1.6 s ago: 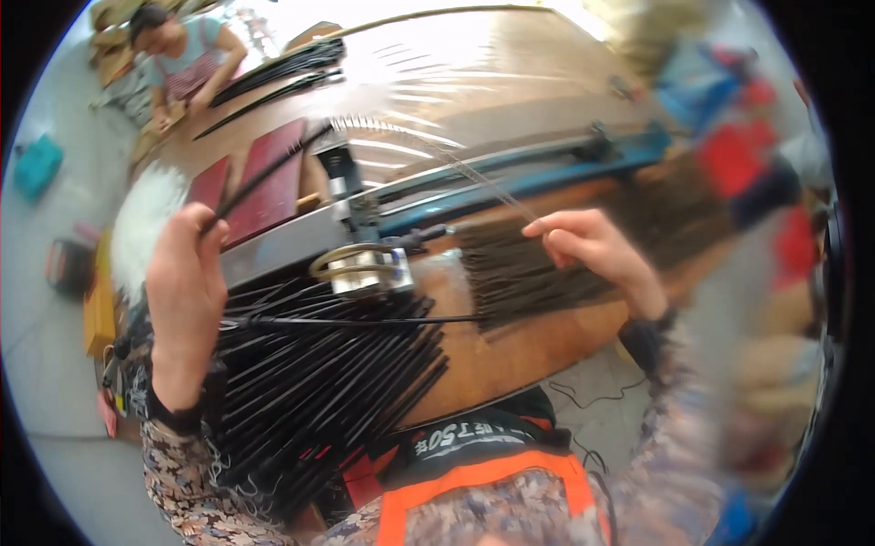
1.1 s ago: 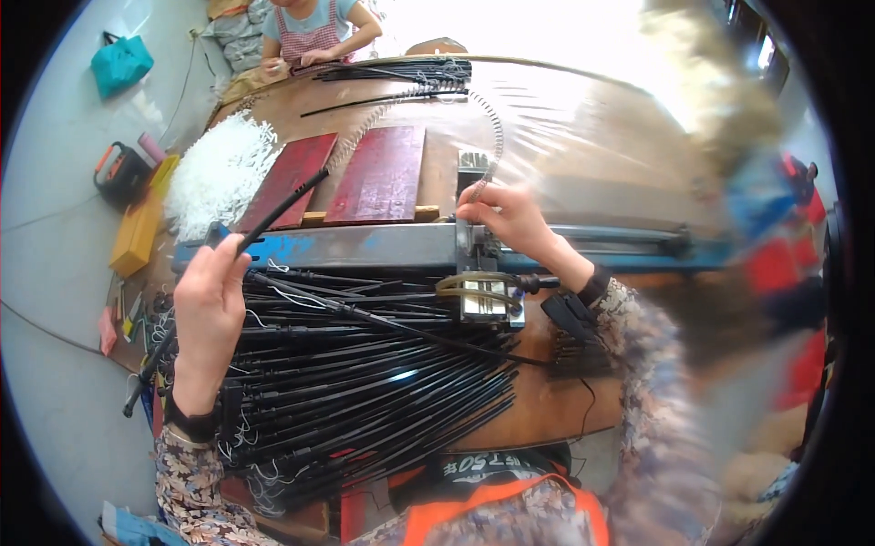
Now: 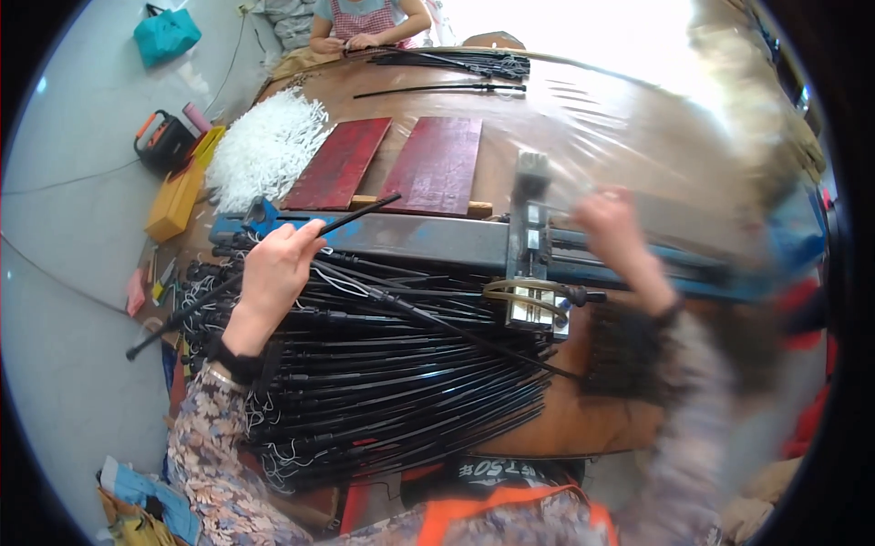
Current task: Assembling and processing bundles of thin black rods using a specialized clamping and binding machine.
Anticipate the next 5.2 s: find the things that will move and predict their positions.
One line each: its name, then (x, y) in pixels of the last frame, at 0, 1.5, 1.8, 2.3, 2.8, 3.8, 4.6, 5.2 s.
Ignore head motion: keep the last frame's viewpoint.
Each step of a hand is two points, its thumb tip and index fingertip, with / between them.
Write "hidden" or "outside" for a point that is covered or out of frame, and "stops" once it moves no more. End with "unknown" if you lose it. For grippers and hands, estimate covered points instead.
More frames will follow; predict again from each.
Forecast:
black rod with end fitting: (260, 268) (386, 224) (380, 209) (387, 82) stops
black rod with end fitting: (440, 322) (440, 322) (440, 322) (510, 338) (487, 356) (284, 137) (242, 238) (361, 197)
long coil spring with wire: hidden hidden hidden hidden hidden (603, 145) (459, 84) hidden
machine's black valve lever: (591, 296) (579, 298) (580, 299) (561, 286) (561, 286) (561, 286) hidden hidden
left hand: (324, 240)/(323, 221) (479, 231)/(469, 232) (477, 223)/(466, 221) (499, 350)/(527, 340) (490, 359)/(499, 343) (307, 150)/(322, 118) (278, 227)/(280, 199) (471, 220)/(468, 213)
right hand: (586, 219)/(582, 223) (589, 310)/(587, 299) (584, 336)/(591, 314) (568, 356)/(582, 352) (558, 361)/(567, 362) (636, 267)/(632, 255) (480, 211)/(482, 209) (695, 264)/(694, 259)

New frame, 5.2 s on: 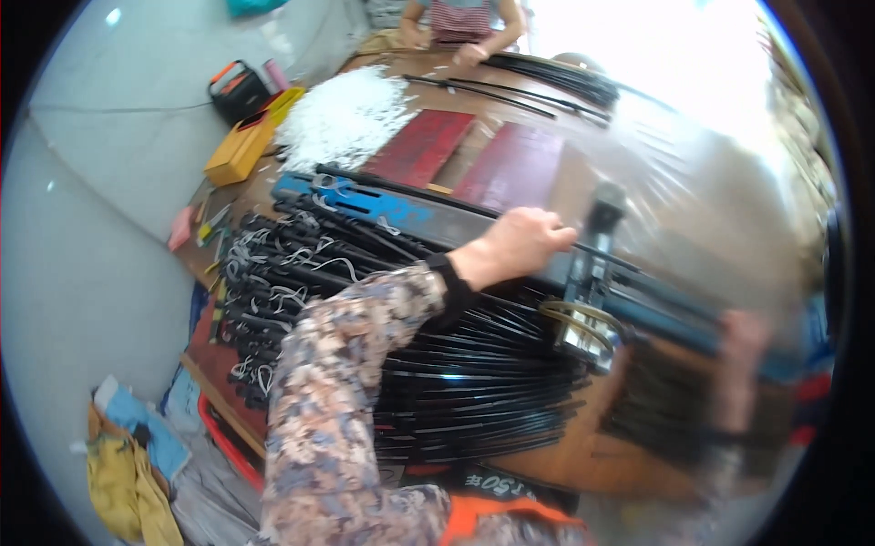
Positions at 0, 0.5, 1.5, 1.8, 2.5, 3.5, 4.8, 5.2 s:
black rod with end fitting: (472, 207) (463, 214) (511, 230) (479, 171) (508, 106) hidden hidden hidden
black rod with end fitting: hidden hidden hidden hidden (438, 313) (600, 282) (472, 281) (340, 122)
long coil spring with wire: hidden hidden hidden hidden hidden (668, 360) hidden (619, 93)
machine's sliding metal carriage: (738, 328) (736, 332) (741, 347) stops
left hand: (558, 247)/(557, 240) (564, 252)/(551, 249) (572, 251)/(559, 246) (509, 197)/(503, 192) (523, 373)/(523, 363) (621, 308)/(656, 304) (516, 301)/(567, 304) (355, 129)/(370, 91)
right hand: (730, 321)/(730, 317) (725, 323)/(726, 324) (643, 348)/(646, 334) (604, 461)/(607, 449) (609, 410)/(607, 402) (666, 374)/(689, 355) (574, 337)/(597, 305) (630, 261)/(626, 260)

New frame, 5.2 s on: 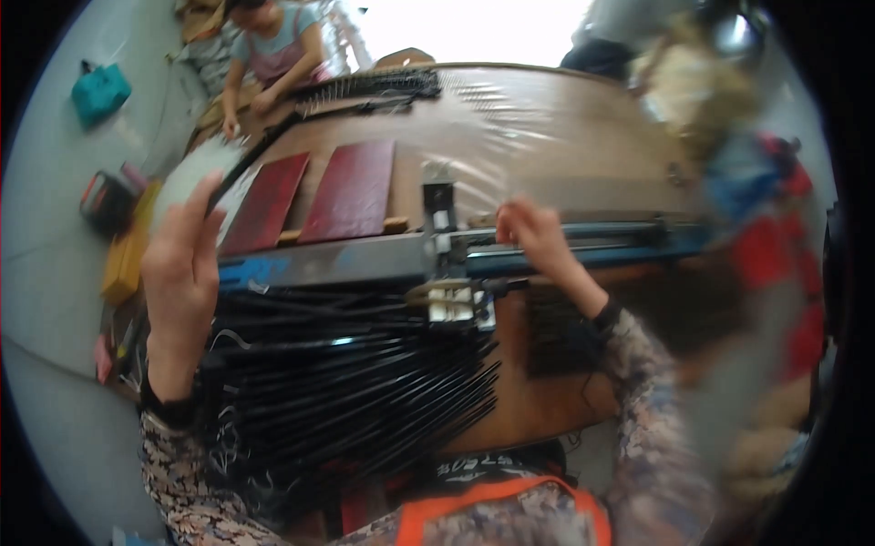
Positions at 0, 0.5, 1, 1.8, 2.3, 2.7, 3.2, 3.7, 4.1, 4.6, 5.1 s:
black rod with end fitting: (198, 218) (211, 303) (224, 307) (320, 254) (326, 263) (321, 268) (294, 216) (307, 127) stops
black rod with end fitting: hidden hidden hidden hidden hidden hidden hidden (311, 316) (311, 384) (424, 382) (463, 370)
long coil spring with wire: (431, 85) (393, 101) (390, 118) hidden hidden hidden hidden hidden hidden hidden hidden
machine's black valve lever: (513, 285) (513, 285) (513, 285) (513, 285) (513, 285) (531, 301) (536, 296) stops
left hand: (213, 220)/(214, 179) (215, 284)/(215, 249) (256, 277)/(257, 245) (435, 245)/(419, 247) (428, 246)/(414, 249) (425, 250)/(409, 254) (367, 236)/(358, 236) (399, 327)/(401, 322) (376, 387)/(379, 380) (477, 386)/(487, 372) (517, 386)/(519, 368)
right hand: (501, 219)/(497, 219) (424, 218)/(423, 220) (417, 242)/(420, 239) (632, 235)/(630, 228) (586, 291)/(584, 274) (535, 313)/(531, 298) (549, 361)/(548, 328) (575, 338)/(571, 316) (554, 347)/(554, 341) (562, 360)/(556, 347) (574, 382)/(572, 355)

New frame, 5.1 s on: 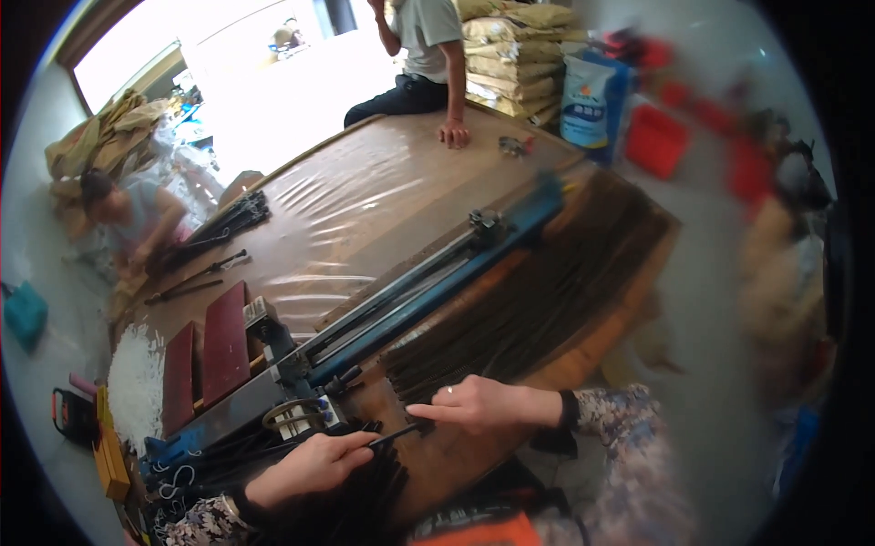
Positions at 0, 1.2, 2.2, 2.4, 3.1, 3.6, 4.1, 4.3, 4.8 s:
black rod with end fitting: (314, 461) (296, 361) (131, 400) (157, 460) (227, 409) (241, 396) (237, 404) (237, 406) (207, 381)
long coil spring with wire: hidden (479, 299) (188, 221) (171, 272) hidden hidden hidden hidden hidden
machine's black valve lever: (347, 375) (347, 375) (347, 375) (347, 375) (347, 375) (347, 375) (347, 375) (349, 380) (322, 386)
left hand: (368, 455)/(373, 436) (352, 352)/(370, 323) (122, 406)/(116, 392) (134, 453)/(127, 442) (220, 408)/(215, 404) (265, 375)/(259, 385) (266, 374)/(259, 382) (264, 379)/(257, 387) (224, 380)/(217, 377)
right hand: (442, 420)/(410, 406) (468, 324)/(463, 286) (298, 327)/(298, 327) (249, 360)/(246, 355) (433, 250)/(432, 251) (444, 253)/(445, 251) (397, 358)/(382, 340) (381, 375)/(367, 362) (474, 440)/(458, 431)

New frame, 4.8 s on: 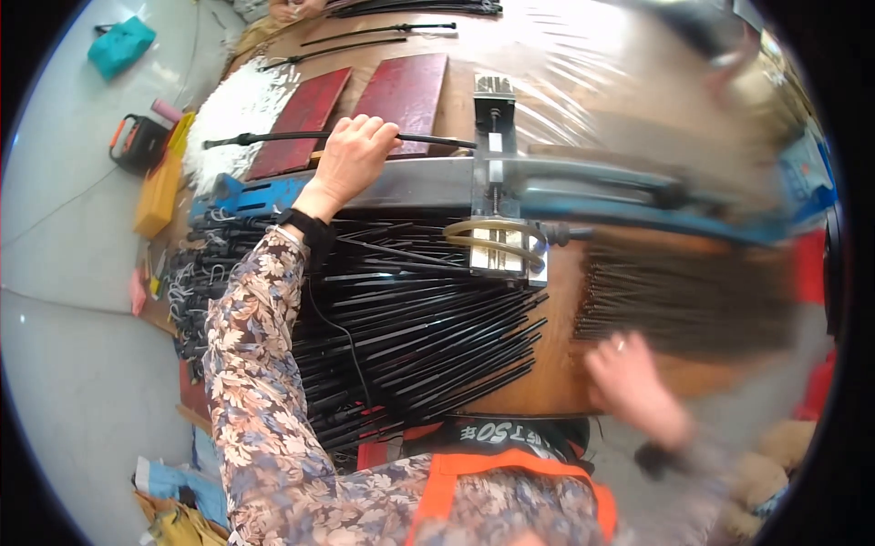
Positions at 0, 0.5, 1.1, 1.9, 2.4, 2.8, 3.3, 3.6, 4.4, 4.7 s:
black rod with end fitting: (339, 135) (368, 37) stops
black rod with end fitting: hidden (343, 245) (369, 260) (381, 238) (436, 164) (405, 165) (371, 179) (258, 138) (276, 200) (371, 159)
long coil spring with wire: hidden hidden hidden hidden (668, 255) (652, 261) (620, 229) (537, 29) hidden hidden
machine's sliding metal carriage: (670, 194) (670, 194) (670, 194) (670, 194) (670, 194) (670, 194) (670, 194) (670, 194) (673, 185) (705, 200)
left hand: (398, 142)/(391, 136) (450, 274)/(432, 263) (440, 306)/(446, 293) (525, 300)/(534, 285) (558, 208)/(585, 199) (529, 203)/(556, 192) (430, 192)/(458, 175) (264, 133)/(263, 118) (313, 179)/(310, 169) (439, 159)/(426, 157)
right hand: (599, 369)/(598, 352) (596, 342)/(591, 338) (578, 328)/(576, 324) (584, 315)/(602, 285) (663, 256)/(684, 237) (619, 256)/(646, 223) (603, 228)/(616, 201) (569, 181)/(567, 168) (647, 173)/(640, 169) (691, 191)/(690, 185)

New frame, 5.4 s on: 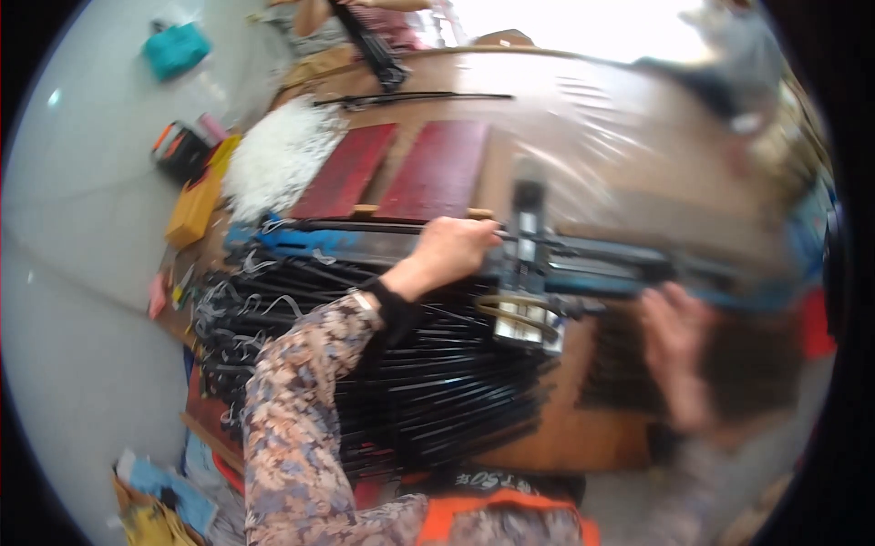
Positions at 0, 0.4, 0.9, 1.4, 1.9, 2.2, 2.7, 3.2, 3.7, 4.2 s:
black rod with end fitting: (396, 227) (405, 230) (377, 182) (406, 113) (406, 113) hidden hidden hidden hidden hidden
black rod with end fitting: hidden hidden hidden (385, 286) (467, 378) (497, 390) (575, 281) (594, 278) (500, 278) (445, 275)
long coil spring with wire: hidden hidden hidden hidden hidden hidden (680, 358) (674, 343) (641, 360) (610, 340)
left hand: (500, 241)/(488, 240) (501, 245)/(490, 242) (444, 212)/(439, 206) (466, 329)/(463, 319) (560, 399)/(560, 384) (570, 410)/(577, 396) (605, 317)/(650, 305) (615, 300)/(660, 293) (541, 310)/(573, 300) (486, 295)/(519, 286)
right hand: (655, 319)/(655, 300) (605, 324)/(606, 309) (599, 369)/(605, 345) (624, 360)/(619, 350) (589, 404)/(594, 382) (600, 414)/(606, 384) (686, 369)/(708, 344) (660, 378)/(679, 352) (635, 351)/(650, 342) (605, 340)/(616, 321)

